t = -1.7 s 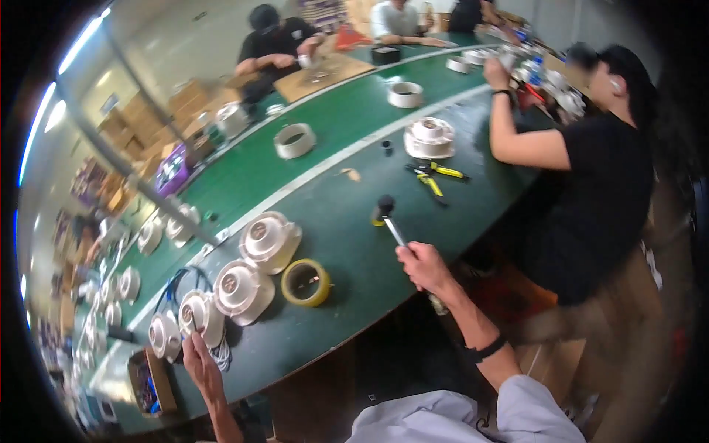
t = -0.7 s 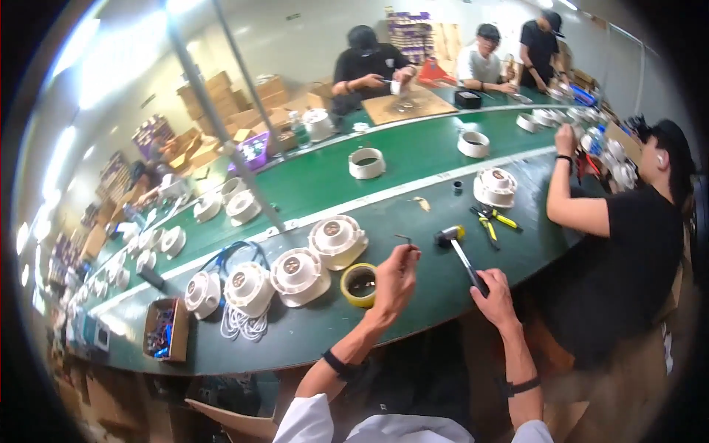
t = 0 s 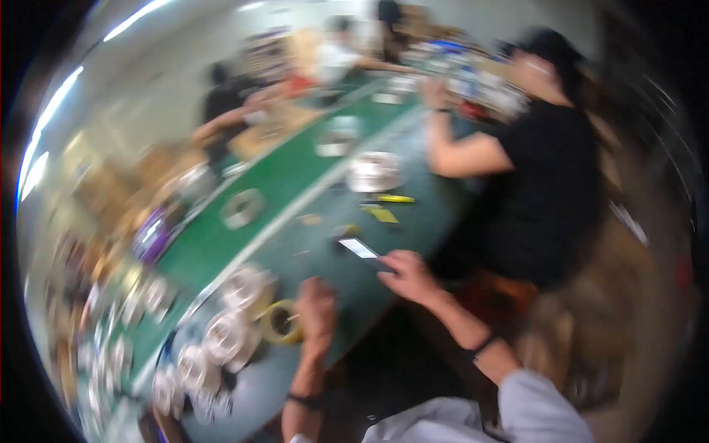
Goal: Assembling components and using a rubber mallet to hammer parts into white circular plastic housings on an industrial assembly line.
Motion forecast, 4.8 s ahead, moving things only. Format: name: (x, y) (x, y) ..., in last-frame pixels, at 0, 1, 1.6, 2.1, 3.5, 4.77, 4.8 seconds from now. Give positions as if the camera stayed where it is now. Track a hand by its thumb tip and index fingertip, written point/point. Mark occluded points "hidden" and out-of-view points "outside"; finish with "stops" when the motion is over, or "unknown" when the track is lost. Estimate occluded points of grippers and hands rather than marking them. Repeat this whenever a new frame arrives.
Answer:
metal hex key: hidden hidden (334, 299) (316, 302) hidden hidden hidden
white round plastic housing: hidden hidden hidden (611, 378) (255, 384) (222, 339) (223, 338)
left hand: (327, 290)/(324, 285) (340, 309)/(338, 299) (347, 316)/(350, 311) (334, 318)/(342, 314) (268, 378)/(292, 351) (234, 363)/(250, 350) (234, 363)/(249, 350)
right hand: (384, 276)/(382, 260) (576, 386)/(582, 386) (550, 382)/(550, 366) (617, 376)/(614, 374) (353, 380)/(315, 335) (393, 282)/(398, 264) (394, 282)/(398, 264)

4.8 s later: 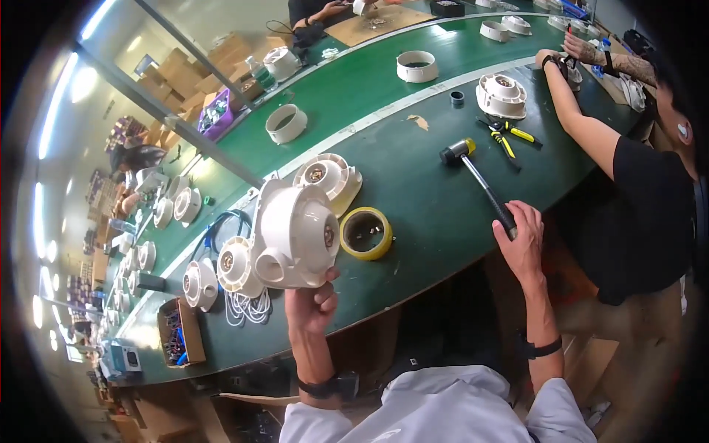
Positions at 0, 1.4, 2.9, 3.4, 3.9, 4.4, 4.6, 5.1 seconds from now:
black and yellow rubber mallet: (483, 184) (485, 188) (485, 182) (485, 182) (483, 183) (501, 180) (478, 197) (398, 203)
metal hex key: hidden hidden (247, 224) (327, 184) (329, 194) (333, 195) (338, 196) (349, 193)
white round plastic housing: (295, 236) (284, 233) (354, 218) stops
left hand: (295, 264)/(318, 252) (288, 264)/(306, 255) (256, 250)/(269, 237) (335, 197)/(331, 189) (340, 213)/(337, 204) (345, 212)/(342, 205) (344, 213)/(343, 205) (352, 210)/(351, 198)
right hand: (500, 224)/(510, 206) (503, 221)/(511, 205) (500, 211)/(507, 199) (499, 207)/(506, 198) (494, 207)/(504, 200) (497, 203)/(506, 208) (464, 216)/(471, 227) (398, 198)/(414, 235)

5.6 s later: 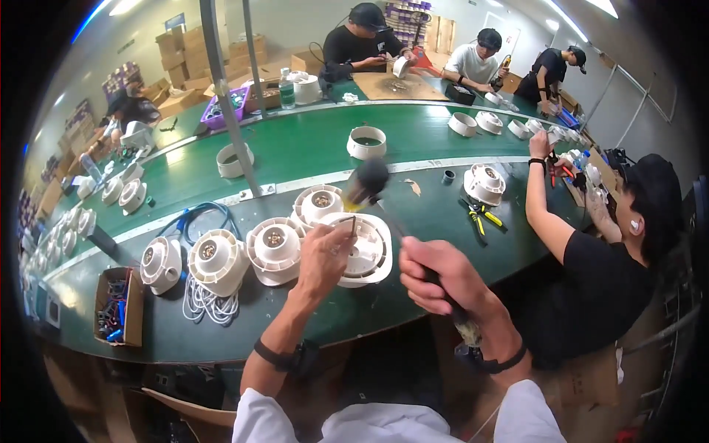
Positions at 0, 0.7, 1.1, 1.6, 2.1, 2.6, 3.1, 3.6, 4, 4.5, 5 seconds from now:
black and yellow rubber mallet: (404, 238) (394, 244) (415, 230) (410, 229) (412, 231) (409, 222) (444, 228) (442, 252) (449, 251) stops
metal hex key: (353, 225) (350, 228) (345, 226) (343, 227) (350, 227) (351, 224) (337, 227) (291, 247) (270, 235) (243, 219) (216, 202)
white round plastic housing: (357, 249) (357, 249) (357, 249) (357, 249) (357, 249) (357, 249) (357, 249) (357, 249) (354, 244) (352, 230) (294, 215)
left hand: (352, 243)/(355, 233) (348, 242)/(351, 233) (345, 243)/(351, 234) (346, 242)/(349, 234) (352, 242)/(352, 235) (354, 238)/(353, 232) (341, 233)/(341, 229) (308, 252)/(297, 243) (346, 286)/(343, 273) (327, 232)/(333, 221) (243, 207)/(253, 213)
right hand: (410, 238)/(424, 276) (394, 237)/(408, 273) (424, 227)/(435, 274) (416, 226)/(433, 273) (423, 231)/(436, 280) (415, 216)/(431, 265) (454, 223)/(459, 268) (440, 255)/(450, 268) (448, 259)/(456, 257) (453, 259)/(459, 254) (455, 260)/(460, 255)

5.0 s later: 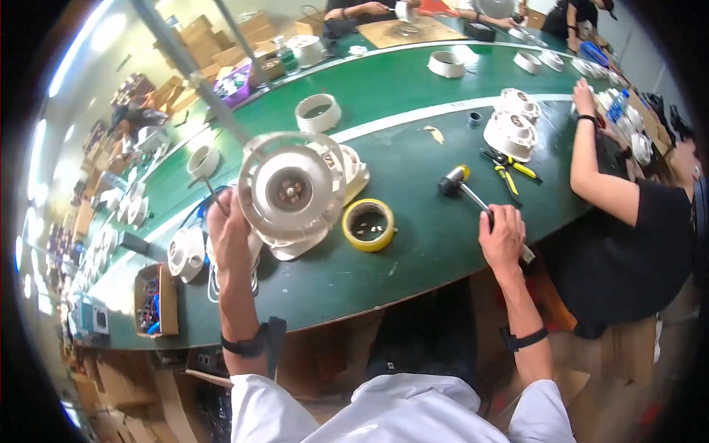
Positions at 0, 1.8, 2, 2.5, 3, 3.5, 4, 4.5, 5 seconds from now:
black and yellow rubber mallet: (483, 207) (469, 192) (465, 197) (484, 210) stops
metal hex key: (211, 190) hidden hidden hidden hidden (421, 305) (397, 299) (386, 295) (373, 291)
white round plastic housing: (291, 186) hidden hidden hidden hidden (260, 294) stops
white round plastic housing: hidden hidden hidden hidden hidden hidden (557, 429) (613, 386) (450, 294)
left hand: (237, 189)/(252, 191) (384, 223)/(382, 220) (428, 232)/(423, 229) (431, 255)/(422, 250) (382, 286)/(378, 282) (430, 311)/(422, 334) (411, 307)/(401, 326) (450, 301)/(458, 304) (401, 299)/(408, 282)
right hand: (487, 215)/(493, 209) (461, 200)/(465, 197) (455, 192)/(466, 183) (609, 338)/(604, 338) (570, 420)/(566, 413) (594, 380)/(586, 374) (590, 428)/(585, 426) (608, 424)/(612, 412) (490, 314)/(488, 295)

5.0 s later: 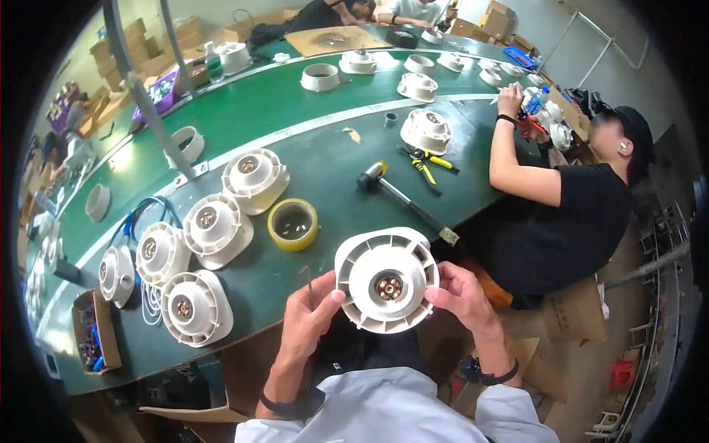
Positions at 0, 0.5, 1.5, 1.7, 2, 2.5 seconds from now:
metal hex key: (310, 288) (300, 282) (251, 242) (249, 242) (245, 238) (243, 238)
white round plastic housing: (387, 280) (378, 276) (294, 203) (294, 208) (290, 208) (291, 202)
left hand: (340, 291)/(342, 275) (329, 286)/(331, 273) (268, 233)/(277, 237) (271, 237)/(274, 237) (269, 239)/(270, 237) (265, 233)/(266, 228)
right hand: (431, 292)/(424, 277) (422, 283)/(415, 272) (338, 225)/(321, 213) (334, 231)/(321, 222) stops

